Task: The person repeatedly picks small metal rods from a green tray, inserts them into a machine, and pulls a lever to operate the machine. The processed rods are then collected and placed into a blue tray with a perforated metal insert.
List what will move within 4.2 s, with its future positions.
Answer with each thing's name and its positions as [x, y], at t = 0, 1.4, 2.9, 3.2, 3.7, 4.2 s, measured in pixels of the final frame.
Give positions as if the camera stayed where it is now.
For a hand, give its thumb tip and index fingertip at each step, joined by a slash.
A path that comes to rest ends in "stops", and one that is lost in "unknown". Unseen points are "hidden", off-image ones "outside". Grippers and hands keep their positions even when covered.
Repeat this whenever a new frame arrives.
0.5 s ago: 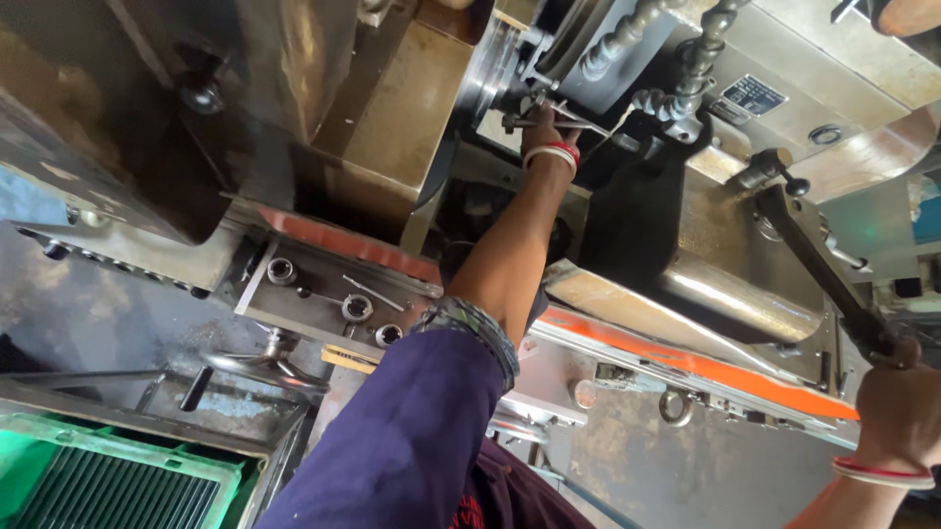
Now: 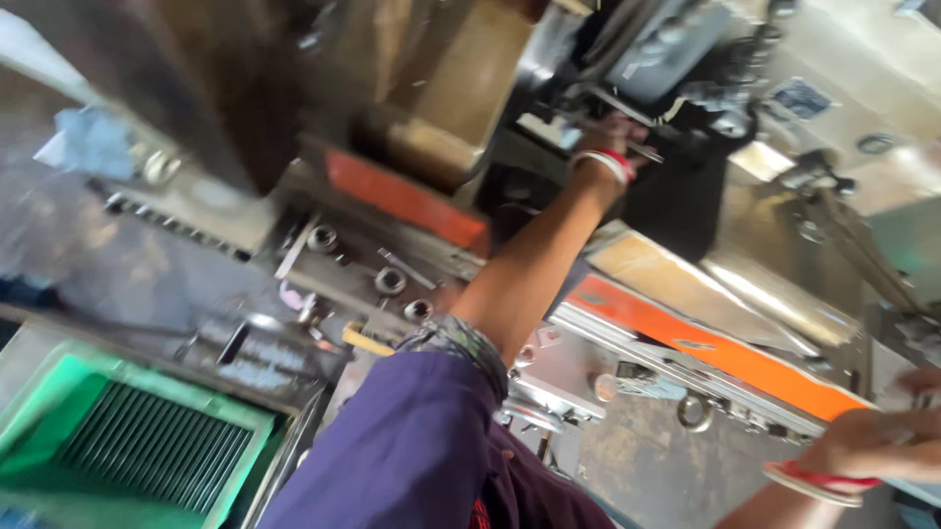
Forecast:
small metal rod: [635, 147] [12, 392] outside outside outside hidden
small metal rod: hidden hidden [49, 464] outside [105, 470] outside
left hand: [632, 100]/[638, 94] [7, 371]/[41, 385] outside outside outside outside

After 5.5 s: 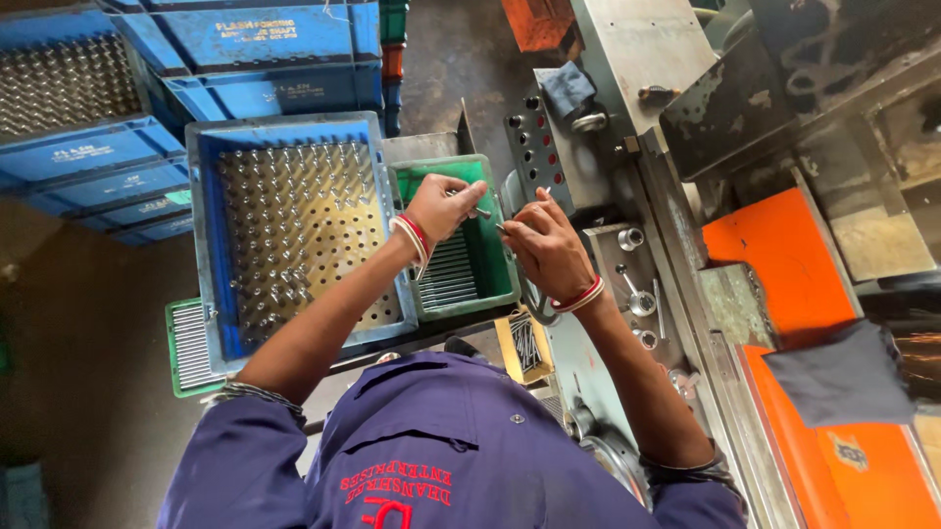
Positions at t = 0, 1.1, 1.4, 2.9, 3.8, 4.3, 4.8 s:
small metal rod: [470, 204] [417, 220] [404, 254] [891, 372] [919, 393] [933, 404] [918, 393]
left hand: [485, 185]/[479, 209] [414, 163]/[419, 173] [419, 202]/[420, 201] outside outside/[940, 389] outside outside
right hand: [507, 240]/[505, 229] [580, 312]/[573, 341] [590, 474]/[578, 487] outside outside outside outside

